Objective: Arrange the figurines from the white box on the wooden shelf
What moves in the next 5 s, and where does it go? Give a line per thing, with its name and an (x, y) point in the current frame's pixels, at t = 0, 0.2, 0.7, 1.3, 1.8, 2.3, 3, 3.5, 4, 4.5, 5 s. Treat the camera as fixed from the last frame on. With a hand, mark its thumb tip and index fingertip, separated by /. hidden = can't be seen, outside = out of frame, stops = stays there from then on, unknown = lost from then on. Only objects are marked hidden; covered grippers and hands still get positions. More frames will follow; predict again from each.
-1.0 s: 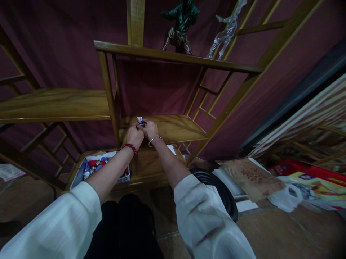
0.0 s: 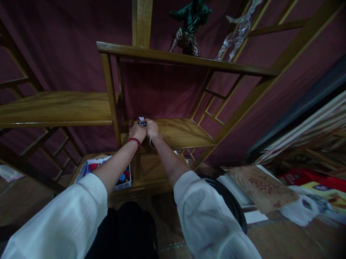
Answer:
left hand: (142, 127)/(140, 124) (142, 127)/(139, 123) (143, 129)/(141, 125) (144, 129)/(143, 127) (143, 130)/(143, 126) (143, 129)/(142, 125) (145, 131)/(145, 129) (136, 147)/(139, 140) (126, 165)/(133, 157) (115, 172)/(125, 165) (110, 185)/(117, 180)
right hand: (140, 125)/(142, 123) (140, 125)/(143, 123) (140, 126)/(143, 123) (140, 126)/(142, 124) (140, 126)/(142, 124) (141, 126)/(143, 123) (143, 127)/(148, 120) (139, 141)/(134, 134) (133, 159)/(124, 152) (122, 170)/(114, 161) (113, 181)/(108, 178)

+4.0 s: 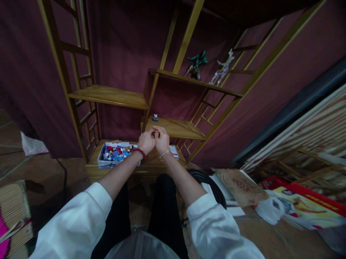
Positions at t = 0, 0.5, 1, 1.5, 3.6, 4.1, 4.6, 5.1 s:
left hand: (154, 135)/(157, 132) (145, 139)/(150, 137) (134, 153)/(137, 152) (126, 157)/(128, 158) (123, 155)/(122, 155) (124, 151)/(123, 152) (123, 153)/(123, 152) (126, 152)/(126, 150)
right hand: (157, 133)/(152, 128) (150, 138)/(144, 133) (136, 151)/(132, 149) (130, 154)/(126, 153) (125, 155)/(122, 155) (127, 152)/(124, 153) (126, 152)/(124, 153) unknown

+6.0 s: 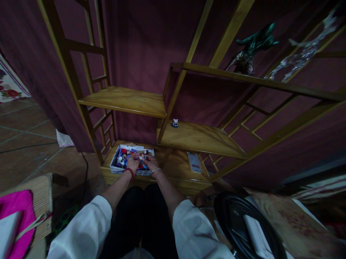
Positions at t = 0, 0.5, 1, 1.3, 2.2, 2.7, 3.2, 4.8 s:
left hand: (140, 159)/(140, 155) (139, 158)/(142, 153) (137, 160)/(139, 159) (131, 164)/(133, 163) (131, 165)/(132, 164) unknown

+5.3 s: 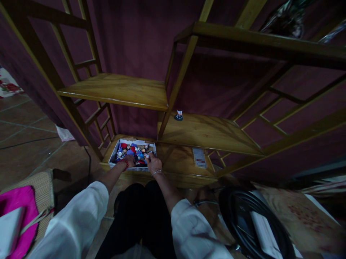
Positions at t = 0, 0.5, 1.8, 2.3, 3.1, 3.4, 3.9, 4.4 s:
black round figurine base: hidden hidden (134, 157) (134, 159) (133, 163) (134, 165) (138, 167) (140, 166)
left hand: (136, 152)/(137, 155) (140, 159)/(137, 160) (134, 153)/(138, 151) (133, 155)/(136, 154) (132, 159)/(134, 160) (132, 162)/(136, 160) (136, 165)/(137, 160) (136, 166)/(138, 161)

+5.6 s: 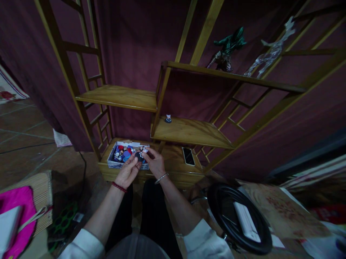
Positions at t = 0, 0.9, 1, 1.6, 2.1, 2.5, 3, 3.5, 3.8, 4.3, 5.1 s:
black round figurine base: (139, 157) (140, 156) (140, 157) (140, 156) (138, 159) (138, 162) (139, 160) (139, 161) (143, 161) (145, 161) (146, 163)
left hand: (138, 158)/(138, 153) (139, 157)/(138, 153) (138, 158)/(138, 154) (138, 158)/(138, 154) (135, 158)/(136, 156) (134, 160)/(135, 158) (135, 160)/(136, 158) (136, 159)/(137, 157) (140, 160)/(142, 158) stops
right hand: (143, 154)/(143, 149) (144, 153)/(144, 148) (144, 153)/(144, 148) (142, 153)/(141, 148) (139, 155)/(138, 149) (138, 158)/(136, 151) (139, 156)/(136, 150) (140, 156)/(137, 150) (144, 157)/(141, 151) (146, 157)/(142, 150) (146, 158)/(142, 153)

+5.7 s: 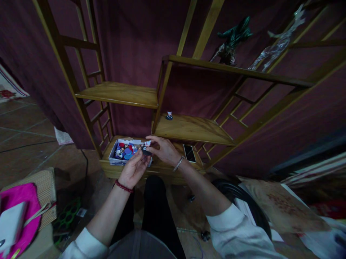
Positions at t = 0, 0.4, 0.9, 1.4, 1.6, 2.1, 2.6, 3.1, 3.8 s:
small white cat figurine: (147, 145) (148, 145) (153, 145) (155, 144) (158, 144) (161, 143) (166, 141) (169, 139) (175, 135)
black round figurine base: (146, 152) (148, 151) (153, 152) (155, 151) (158, 152) (160, 150) (164, 148) (168, 144) (174, 140)
left hand: (143, 152)/(143, 148) (145, 152)/(145, 148) (150, 152)/(151, 147) (153, 149)/(154, 147) (156, 149)/(156, 147) (160, 149)/(160, 145) (164, 147)/(164, 144) (168, 144)/(169, 141) (174, 138)/(174, 137)
right hand: (147, 148)/(145, 138) (150, 149)/(148, 141) (154, 149)/(153, 144) (156, 149)/(155, 144) (157, 148)/(156, 141) (160, 147)/(159, 144) (165, 146)/(163, 140) (166, 146)/(166, 137) unknown

